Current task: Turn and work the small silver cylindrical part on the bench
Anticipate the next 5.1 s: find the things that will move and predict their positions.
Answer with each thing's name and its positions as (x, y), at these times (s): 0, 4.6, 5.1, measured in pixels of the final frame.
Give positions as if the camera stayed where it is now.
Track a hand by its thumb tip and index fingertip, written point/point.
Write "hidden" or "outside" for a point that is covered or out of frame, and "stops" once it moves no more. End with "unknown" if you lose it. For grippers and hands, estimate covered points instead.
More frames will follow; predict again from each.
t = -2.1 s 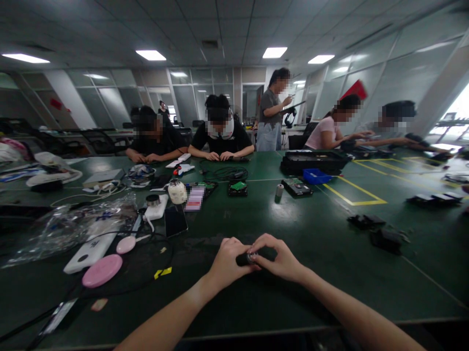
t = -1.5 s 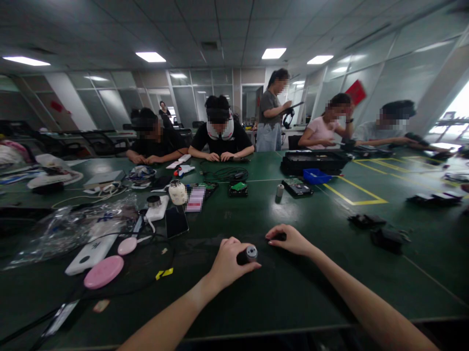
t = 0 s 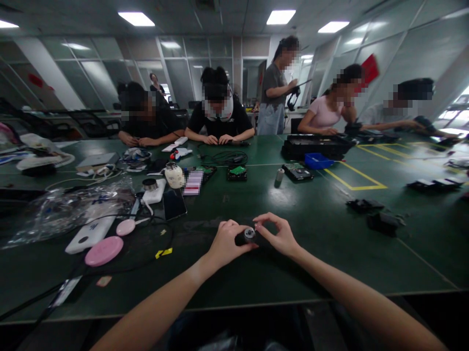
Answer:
right hand: (257, 226)/(254, 222) (250, 237)/(243, 230) (250, 235)/(243, 228)

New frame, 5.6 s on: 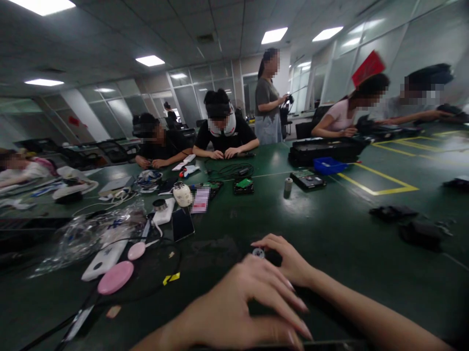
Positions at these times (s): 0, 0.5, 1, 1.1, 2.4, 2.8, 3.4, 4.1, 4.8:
left hand: (300, 343)/(309, 340) (260, 257)/(261, 253) (245, 257)/(247, 248) (245, 260)/(247, 246) (258, 250)/(258, 249) (238, 261)/(240, 247) (251, 249)/(253, 246) (256, 253)/(260, 250) (262, 263)/(260, 234)

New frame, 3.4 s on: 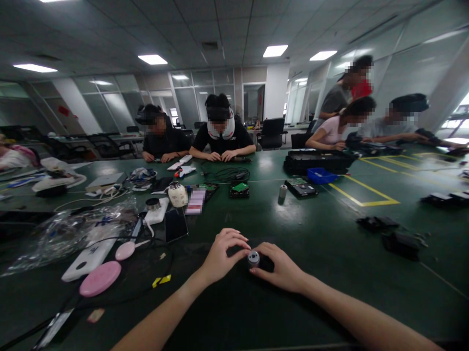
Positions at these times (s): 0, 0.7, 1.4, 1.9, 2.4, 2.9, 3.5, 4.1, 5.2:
left hand: (248, 251)/(250, 248) (253, 256)/(256, 252) (259, 265)/(258, 236) (246, 246)/(245, 236) (239, 267)/(240, 240) (239, 270)/(243, 239) (244, 252)/(242, 250) (258, 257)/(260, 255) (260, 273)/(258, 254)
right hand: (253, 272)/(250, 258) (253, 273)/(251, 259) (255, 271)/(252, 259) (253, 273)/(250, 259) (253, 273)/(249, 258) (255, 273)/(251, 258) (255, 273)/(251, 259) (254, 273)/(253, 261) (257, 262)/(253, 251)

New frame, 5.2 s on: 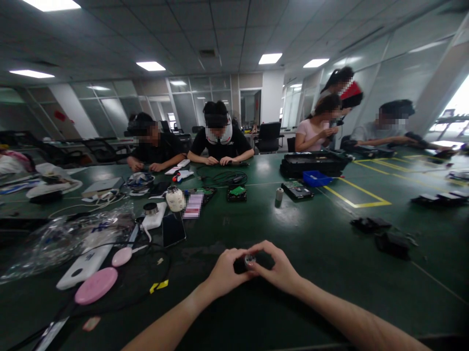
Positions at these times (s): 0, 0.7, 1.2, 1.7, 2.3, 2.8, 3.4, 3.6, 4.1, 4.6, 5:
right hand: (253, 265)/(250, 253) (263, 250)/(264, 249) (264, 255)/(264, 252) (255, 260)/(255, 265) (253, 260)/(253, 261) (252, 259)/(253, 258) (253, 262)/(252, 261) (253, 258)/(255, 241) (266, 262)/(259, 246) (259, 248)/(258, 248) (249, 260)/(246, 260)

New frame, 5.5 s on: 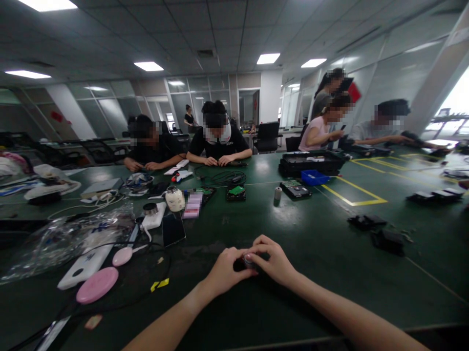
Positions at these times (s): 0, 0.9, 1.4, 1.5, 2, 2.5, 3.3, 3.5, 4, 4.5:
left hand: (256, 274)/(255, 254) (257, 274)/(253, 260) (257, 275)/(257, 257) (258, 276)/(257, 259) (258, 277)/(256, 260) (257, 276)/(255, 255) (257, 274)/(254, 255) (257, 274)/(255, 255) (259, 283)/(250, 238) (250, 256)/(253, 255)
right hand: (248, 256)/(245, 256) (251, 254)/(244, 249) (249, 258)/(248, 259) (249, 259)/(249, 260) (251, 262)/(250, 257) (262, 251)/(261, 249) (252, 257)/(252, 252) (251, 257)/(250, 253) (251, 258)/(250, 249) (252, 277)/(244, 253)

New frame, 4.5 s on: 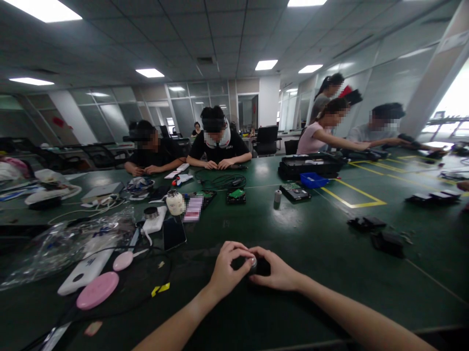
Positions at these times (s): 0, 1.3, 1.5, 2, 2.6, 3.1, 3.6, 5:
left hand: (251, 259)/(254, 257) (250, 257)/(250, 255) (251, 257)/(251, 255) (247, 255)/(242, 257) (234, 260)/(233, 248) (242, 250)/(236, 246) (253, 259)/(247, 254) (253, 261)/(252, 250)

